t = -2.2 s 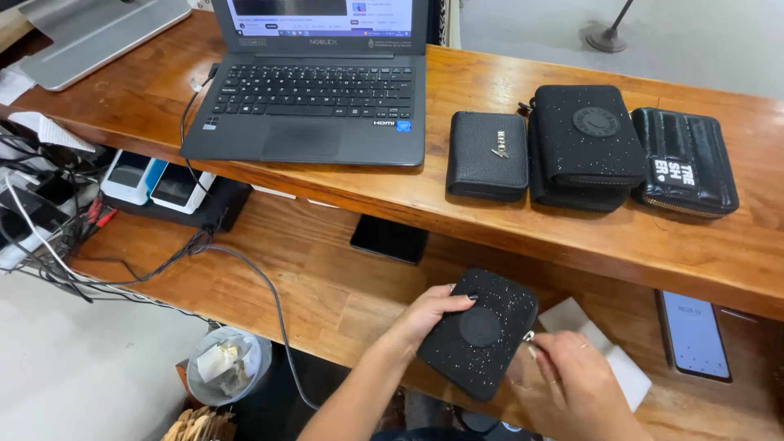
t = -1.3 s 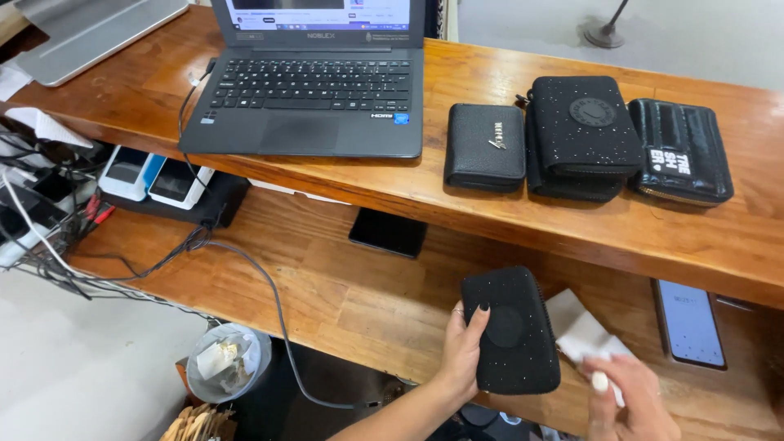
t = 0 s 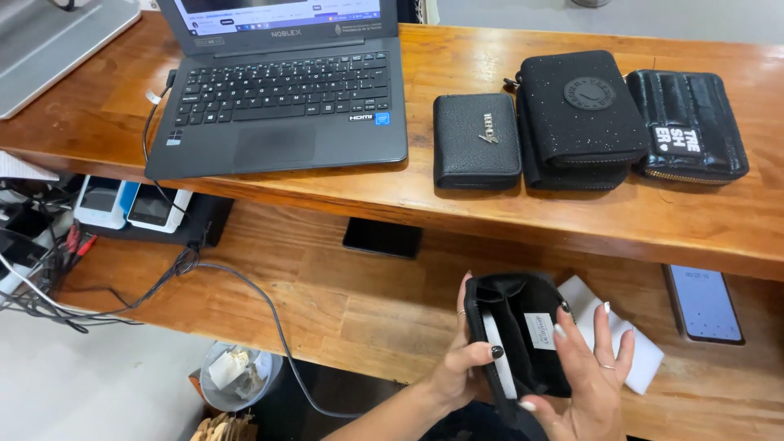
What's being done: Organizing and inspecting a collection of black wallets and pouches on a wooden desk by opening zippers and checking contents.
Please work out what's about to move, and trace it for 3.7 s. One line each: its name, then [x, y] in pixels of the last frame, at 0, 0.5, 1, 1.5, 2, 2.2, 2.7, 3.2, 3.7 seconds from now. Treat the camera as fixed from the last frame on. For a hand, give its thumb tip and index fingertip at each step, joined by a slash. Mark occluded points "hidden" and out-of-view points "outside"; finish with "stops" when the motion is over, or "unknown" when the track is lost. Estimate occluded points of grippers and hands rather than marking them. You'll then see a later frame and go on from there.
black speckled zip wallet: [519, 341] [514, 343] [522, 335] [511, 335] [531, 346] [528, 343] [487, 312] [506, 334] [547, 384]
white foam insert: [500, 355] [507, 361] [564, 370] [675, 383] [679, 394] stops
left hand: [494, 346]/[476, 278] [503, 337]/[480, 274] [508, 328]/[492, 282] [491, 302]/[488, 301] [512, 317]/[495, 292] [518, 328]/[480, 283] [479, 311]/[474, 293] [489, 314]/[490, 307] [536, 389]/[539, 345]
right hand: [527, 400]/[555, 333] [512, 394]/[513, 320] [552, 403]/[584, 347] [669, 420]/[716, 385] [632, 431]/[672, 355] [519, 392]/[581, 325] [500, 380]/[531, 311] [575, 364]/[575, 350] [590, 324]/[585, 323]

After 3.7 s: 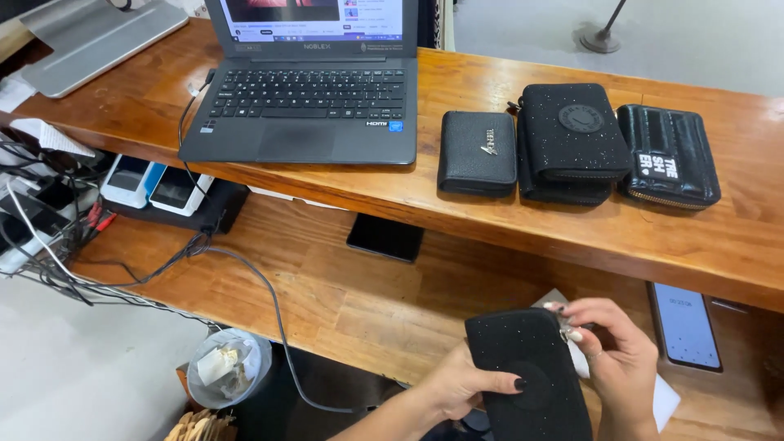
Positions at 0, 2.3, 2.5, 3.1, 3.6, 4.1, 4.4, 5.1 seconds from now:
black speckled zip wallet: [529, 374] hidden [756, 193] stops
small black leather wallet with metal logo: [478, 153] [478, 153] [478, 153] [480, 171] [538, 314] [507, 371] [501, 375] [488, 309]
left hand: [520, 386]/[526, 349] [529, 360]/[529, 358] [499, 269]/[504, 251] [480, 234]/[498, 174] [518, 382]/[531, 331] [510, 365]/[489, 356] [505, 364]/[493, 360] [472, 288]/[481, 298]

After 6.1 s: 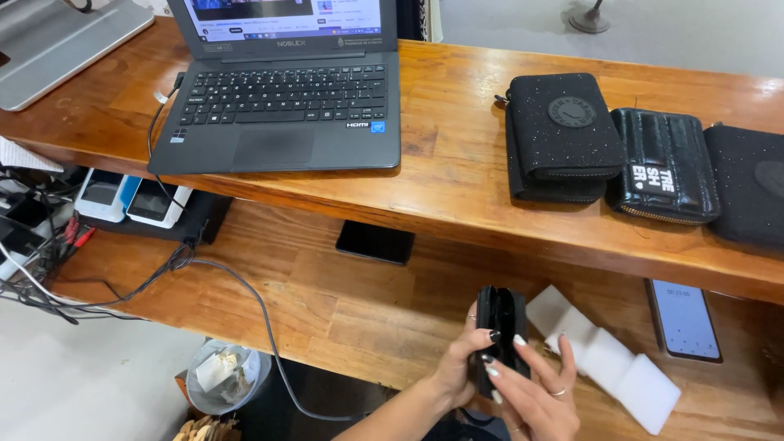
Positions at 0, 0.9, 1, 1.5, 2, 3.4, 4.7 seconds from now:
small black leather wallet with metal logo: [501, 339] [530, 346] [532, 347] [539, 354] [518, 353] [525, 352] [544, 359]
left hand: [491, 335]/[497, 305] [497, 364]/[510, 302] [501, 367]/[493, 286] [511, 377]/[488, 290] [499, 359]/[486, 293] [517, 356]/[522, 341] [503, 419]/[533, 356]
right hand: [505, 390]/[494, 374] [575, 383]/[578, 358] [575, 379]/[584, 356] [573, 370]/[611, 357] [569, 423]/[639, 395] [595, 369]/[593, 364] [577, 282]/[562, 281]

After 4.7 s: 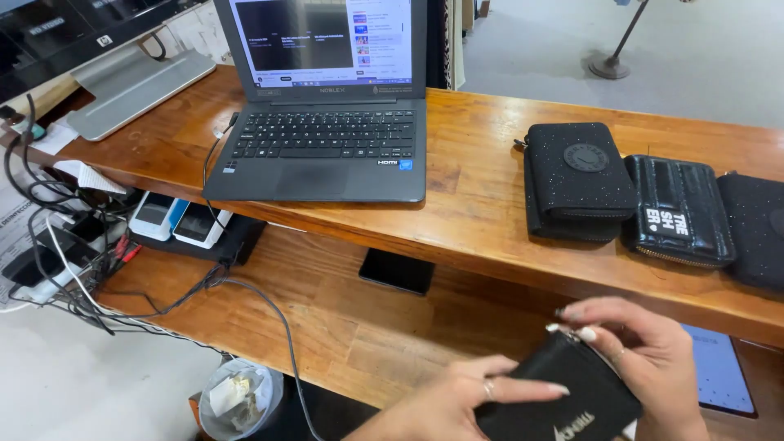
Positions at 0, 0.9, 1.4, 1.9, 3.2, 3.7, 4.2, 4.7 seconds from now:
small black leather wallet with metal logo: [564, 394] [484, 197] stops
black speckled wallet with round badge: [581, 169] [692, 203] [547, 351] [537, 407] [486, 343] [530, 379] [530, 380] [549, 383]
left hand: outside/[552, 388] [493, 229]/[467, 169] [544, 382]/[534, 333] [524, 400]/[532, 375] [465, 332]/[467, 339] [506, 346]/[510, 349] [511, 372]/[518, 344] [526, 395]/[522, 322]
right hand: [596, 318]/[581, 317] [659, 267]/[737, 229] [572, 389]/[582, 397] [576, 354]/[539, 338] [495, 419]/[491, 400] [558, 416]/[552, 378] [562, 423]/[550, 397] [602, 427]/[587, 391]

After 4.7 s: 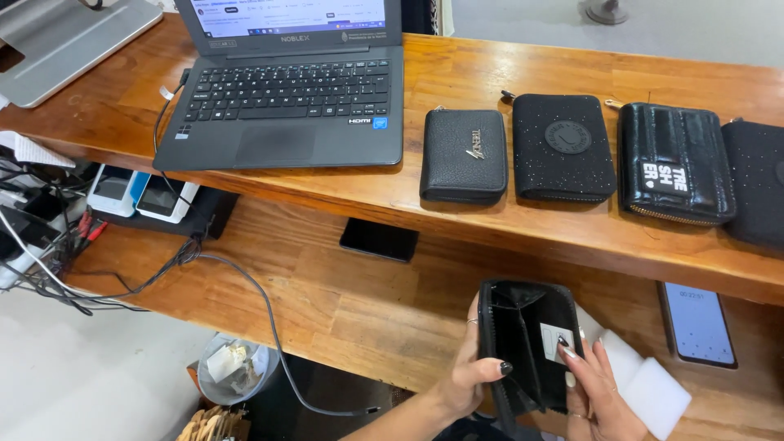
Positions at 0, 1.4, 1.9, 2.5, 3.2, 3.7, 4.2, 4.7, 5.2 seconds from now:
black speckled wallet with round badge: [529, 347] [523, 345] [532, 348] [527, 349] [499, 314] [523, 352] [545, 381] [540, 409] [528, 354]
left hand: [503, 363]/[503, 287] [515, 359]/[483, 287] [516, 365]/[492, 289] [526, 350]/[487, 297] [492, 304]/[492, 298] [510, 330]/[517, 327] [537, 390]/[542, 355] [522, 436]/[511, 402] [529, 366]/[515, 301]
right hand: [581, 387]/[568, 353] [565, 387]/[607, 355] [589, 381]/[619, 348] [524, 393]/[583, 347] [508, 378]/[515, 366] [596, 376]/[594, 367] [607, 352]/[603, 346] [545, 371]/[544, 365] [583, 358]/[575, 296]

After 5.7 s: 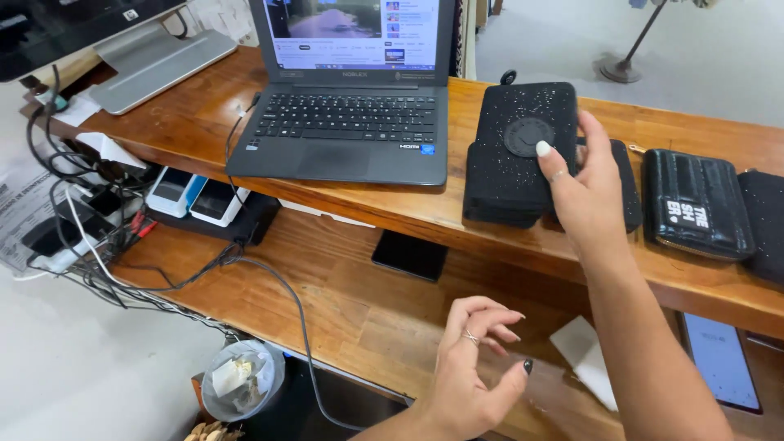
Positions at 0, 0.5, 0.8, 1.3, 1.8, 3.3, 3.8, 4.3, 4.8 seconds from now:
black speckled wallet with round badge: [524, 145] [515, 159] stops
black speckled wallet with round badge: [622, 184] [588, 165] [597, 205] [547, 342] [522, 389] [535, 349] [550, 365] [550, 359] [546, 356]
left hand: [517, 363]/[515, 315] [516, 365]/[524, 339] [511, 349]/[521, 326] [533, 328]/[529, 302] [533, 383]/[523, 371] [507, 321]/[516, 331] [542, 347]/[524, 303] [522, 367]/[507, 288] [535, 371]/[493, 292]
right hand: [547, 152]/[576, 114] [569, 175]/[575, 156] [547, 239]/[576, 203] [547, 390]/[533, 346] [549, 348]/[524, 322] [524, 419]/[530, 419] outside/[540, 370] [589, 392]/[583, 363] [561, 391]/[568, 354]

